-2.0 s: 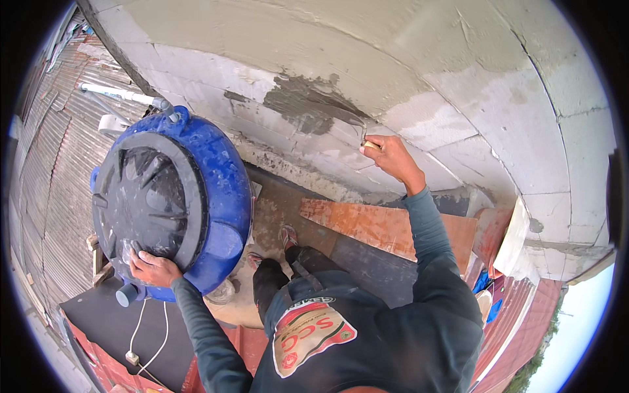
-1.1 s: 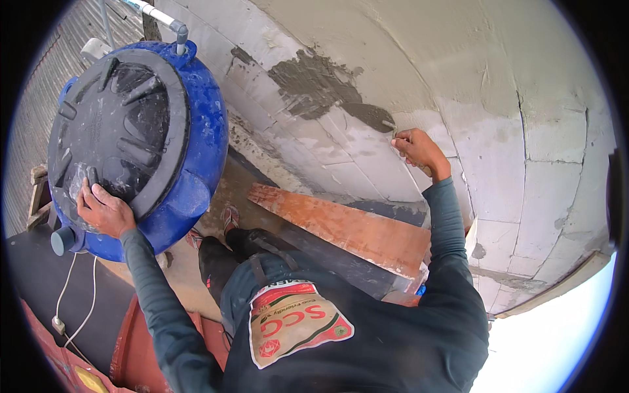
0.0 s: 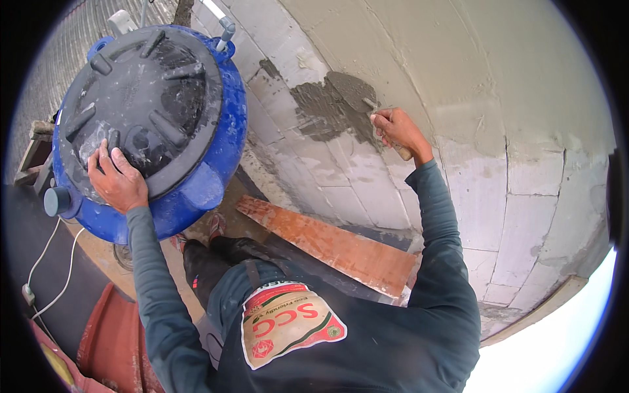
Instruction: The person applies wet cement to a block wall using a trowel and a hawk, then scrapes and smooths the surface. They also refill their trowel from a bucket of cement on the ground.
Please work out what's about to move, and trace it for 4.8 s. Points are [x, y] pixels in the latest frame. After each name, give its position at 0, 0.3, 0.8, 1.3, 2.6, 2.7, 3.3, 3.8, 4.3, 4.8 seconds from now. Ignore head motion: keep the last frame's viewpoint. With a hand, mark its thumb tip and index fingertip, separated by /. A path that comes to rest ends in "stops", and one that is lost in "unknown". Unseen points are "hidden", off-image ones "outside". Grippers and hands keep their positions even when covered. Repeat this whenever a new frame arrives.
steel trowel with wooden handle: [364, 103] [351, 123] [384, 115] [342, 114] [308, 118] [321, 114] [270, 113] [304, 88] [295, 99] [308, 116]
right hand: [374, 117]/[376, 128] [360, 142]/[365, 144] [388, 141]/[391, 146] [339, 137]/[343, 139] [303, 141]/[304, 144] [320, 138]/[319, 141] [270, 133]/[272, 134] [300, 109]/[301, 112] [293, 118]/[296, 117] [307, 136]/[309, 135]

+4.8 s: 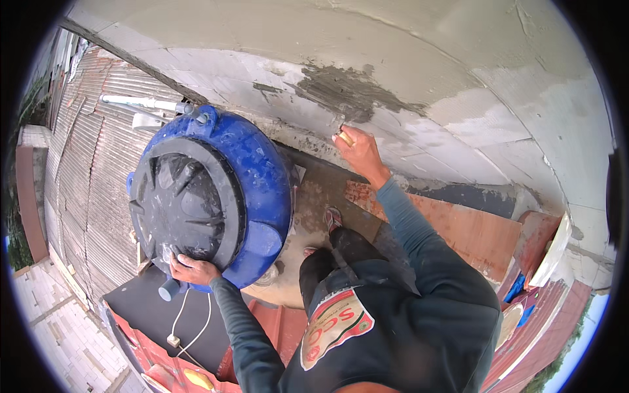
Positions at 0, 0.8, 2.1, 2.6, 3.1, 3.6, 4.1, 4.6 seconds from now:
steel trowel with wooden handle: [327, 112] [328, 104] [390, 97] [369, 113] [369, 142] [407, 111] [269, 266] [258, 283]
left hand: [179, 256]/[170, 254] [177, 257]/[168, 254] [175, 255]/[167, 254] [175, 254]/[167, 252] [176, 254]/[167, 252] [179, 251]/[169, 250] [218, 303]/[206, 304] [310, 309]/[303, 311]
right hand: [337, 135]/[343, 129] [339, 129]/[344, 128] [398, 137]/[401, 131] [381, 143]/[386, 140] [380, 164]/[384, 159] [413, 147]/[416, 142] [305, 276]/[299, 263] [270, 282]/[269, 276]

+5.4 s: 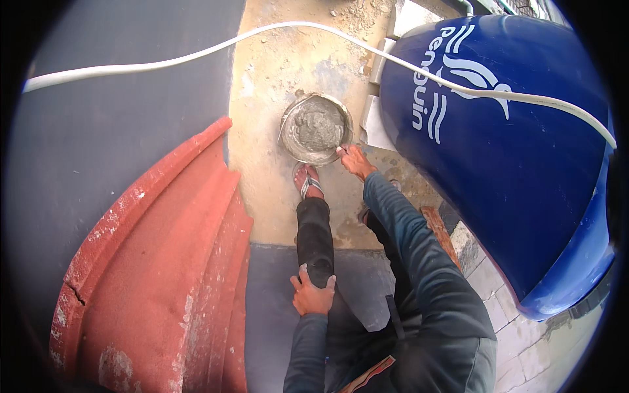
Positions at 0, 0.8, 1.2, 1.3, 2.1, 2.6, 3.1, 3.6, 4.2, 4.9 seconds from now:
steel trowel with wooden handle: [326, 140] [357, 209] [476, 345] [491, 353] [519, 331] [543, 358] [542, 319] [544, 326] [537, 307] [525, 305]
left hand: [334, 278]/[303, 265] [324, 265]/[297, 248] [353, 216]/[325, 184] [430, 227]/[404, 183] unknown
right hand: [339, 147]/[342, 152] [386, 237]/[385, 244] [469, 363]/[457, 361] [477, 371]/[465, 373] [514, 343]/[505, 344] [537, 371]/[531, 370] [527, 338]/[524, 334] [533, 338]/[532, 336] [527, 320]/[523, 318] [512, 319]/[511, 315]

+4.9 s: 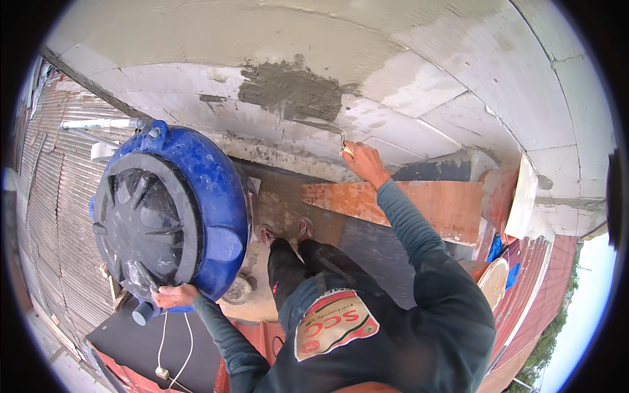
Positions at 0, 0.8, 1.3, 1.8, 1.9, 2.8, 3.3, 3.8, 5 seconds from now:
steel trowel with wooden handle: [327, 129] [367, 99] [343, 108] [317, 126] [309, 124] [297, 137] [304, 124] [311, 115] [279, 92]
right hand: [343, 151]/[347, 143] [380, 127]/[383, 118] [354, 136]/[359, 128] [336, 150]/[338, 140] [323, 149]/[326, 143] [316, 146]/[320, 149] [327, 133]/[333, 145] [337, 133]/[340, 138] [287, 121]/[297, 113]

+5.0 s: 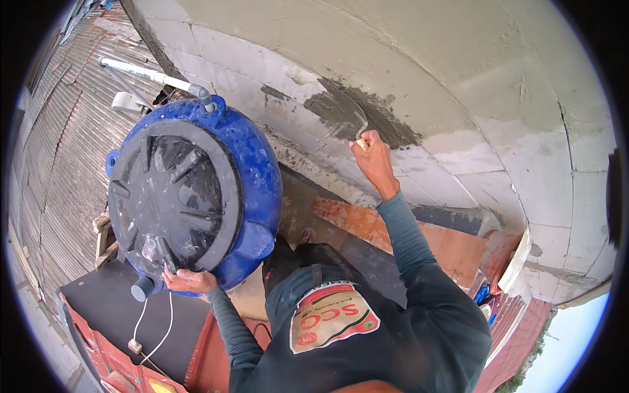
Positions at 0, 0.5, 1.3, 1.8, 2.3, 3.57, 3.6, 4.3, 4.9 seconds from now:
steel trowel with wooden handle: [352, 114] [385, 119] [367, 126] [394, 128] [373, 145] [382, 170] [384, 170] [413, 167] [332, 175]
left hand: [177, 271]/[164, 265] [178, 271]/[165, 266] [172, 270]/[160, 267] [165, 270]/[154, 266] [161, 268]/[150, 266] [161, 267]/[150, 267] [162, 267]/[150, 266] [165, 264]/[153, 265] [172, 265]/[158, 262]
right hand: [352, 143]/[362, 139] [390, 146]/[396, 145] [372, 161]/[380, 155] [397, 162]/[402, 158] [379, 173]/[382, 168] [399, 184]/[397, 190] [401, 185]/[399, 190] [431, 193]/[428, 191] [360, 166]/[355, 177]

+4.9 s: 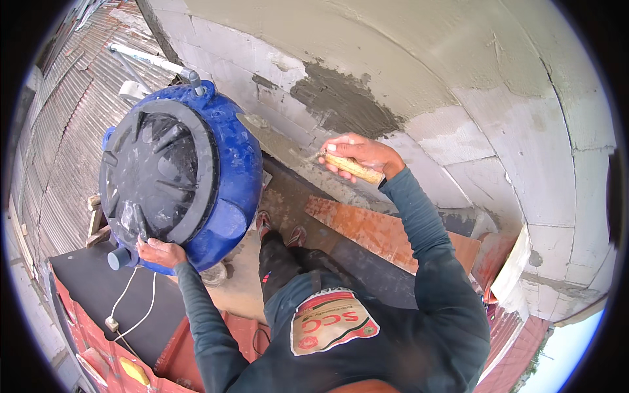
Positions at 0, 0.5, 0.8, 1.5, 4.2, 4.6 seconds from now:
steel trowel with wooden handle: [303, 154] [322, 117] [333, 96] [356, 110] [305, 360] [286, 387]
long orange plywood plank: [385, 236] [385, 236] [385, 236] [385, 236] hidden outside
right hand: [332, 145]/[328, 158] [336, 145]/[341, 142] [336, 125]/[346, 120] [355, 140]/[362, 138] [279, 358]/[285, 358] [265, 381]/[266, 380]

